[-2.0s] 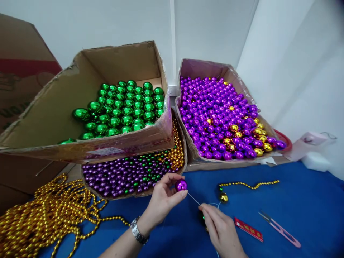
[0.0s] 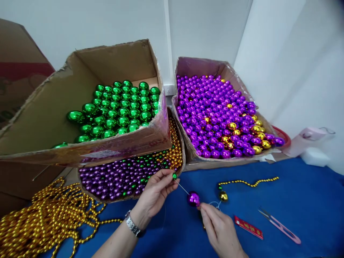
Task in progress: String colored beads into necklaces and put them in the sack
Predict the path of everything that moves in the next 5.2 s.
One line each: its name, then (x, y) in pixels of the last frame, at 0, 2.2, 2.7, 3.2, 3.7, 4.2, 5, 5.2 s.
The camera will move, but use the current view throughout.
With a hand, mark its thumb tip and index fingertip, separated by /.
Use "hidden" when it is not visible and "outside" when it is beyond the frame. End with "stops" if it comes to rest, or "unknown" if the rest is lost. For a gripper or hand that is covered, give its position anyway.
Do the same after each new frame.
large purple bead: (193, 199) hidden hidden hidden (206, 195) (204, 195) (202, 200) (202, 200)
small green bead: (174, 176) hidden hidden hidden (199, 187) (197, 188) (195, 192) (195, 192)
large gold bead: hidden hidden hidden (211, 132) (183, 167) (189, 178) (186, 184) (186, 185)
long beading needle: (186, 191) hidden hidden hidden (196, 183) (199, 190) (197, 194) (197, 195)
left hand: (173, 176)/(173, 173) (284, 144)/(289, 140) (236, 119)/(239, 116) (214, 133)/(213, 125) (180, 164)/(184, 160) (190, 180)/(191, 170) (186, 185)/(188, 175) (187, 188)/(189, 175)

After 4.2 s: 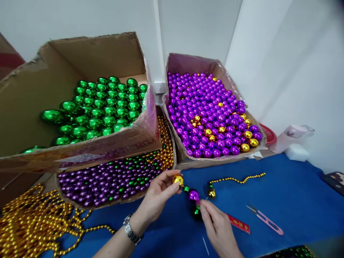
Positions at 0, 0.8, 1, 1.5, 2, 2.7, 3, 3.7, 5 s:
large purple bead: (193, 196) (192, 201) (192, 201) (194, 206) (194, 207) (193, 207) (196, 206) (190, 210) (189, 209)
small green bead: (187, 189) (185, 194) (185, 194) (187, 199) (187, 199) (186, 200) (190, 199) (183, 202) (181, 201)
large gold bead: (178, 181) (174, 187) (175, 188) (174, 188) (172, 187) (173, 190) (182, 191) (175, 195) (173, 193)
long beading needle: (189, 191) (187, 196) (187, 196) (185, 196) (184, 196) (184, 197) (188, 196) (181, 200) (179, 199)
left hand: (179, 183)/(180, 173) (175, 189)/(177, 178) (175, 191)/(178, 177) (175, 191)/(174, 178) (172, 190)/(172, 180) (176, 196)/(177, 182) (161, 185)/(164, 177) (145, 178)/(148, 172) (155, 182)/(160, 178)
right hand: (203, 209)/(196, 204) (200, 214)/(194, 209) (200, 214)/(193, 209) (201, 215)/(195, 212) (202, 215)/(196, 212) (201, 215)/(195, 215) (201, 215)/(196, 214) (199, 217)/(192, 216) (198, 216)/(192, 216)

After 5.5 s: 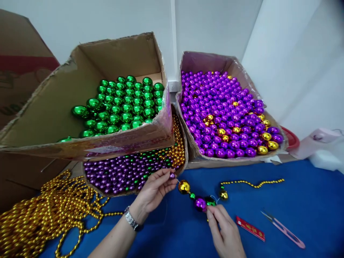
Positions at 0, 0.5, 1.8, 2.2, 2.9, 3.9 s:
large purple bead: (200, 205) (200, 206) (197, 215) hidden hidden (207, 211)
small green bead: (192, 196) (192, 197) hidden hidden hidden (213, 220)
large gold bead: (184, 188) (183, 188) (194, 206) (201, 207) (219, 164) (222, 224)
small purple bead: (172, 176) (173, 176) hidden hidden (229, 164) (228, 223)
long beading needle: (190, 193) (189, 194) hidden (196, 183) (295, 69) (302, 160)
left hand: (171, 174)/(173, 171) (171, 175)/(173, 171) (194, 191)/(196, 193) (191, 174)/(191, 169) (221, 172)/(225, 165) (203, 204)/(210, 206)
right hand: (210, 215)/(203, 212) (210, 216)/(203, 212) (212, 206)/(203, 196) (205, 194)/(198, 196) (256, 152)/(240, 153) (293, 214)/(275, 211)

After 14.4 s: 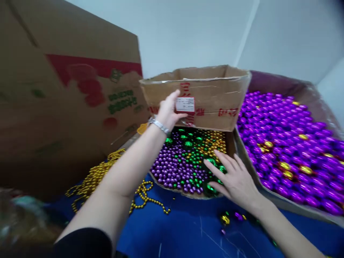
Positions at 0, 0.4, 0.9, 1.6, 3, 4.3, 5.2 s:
long beading needle: hidden hidden hidden hidden hidden (214, 230) (241, 221)
right hand: (211, 182)/(203, 166) (205, 198)/(196, 186) (196, 240)/(182, 234) outside outside (226, 247)/(221, 238) (262, 254)/(251, 243)

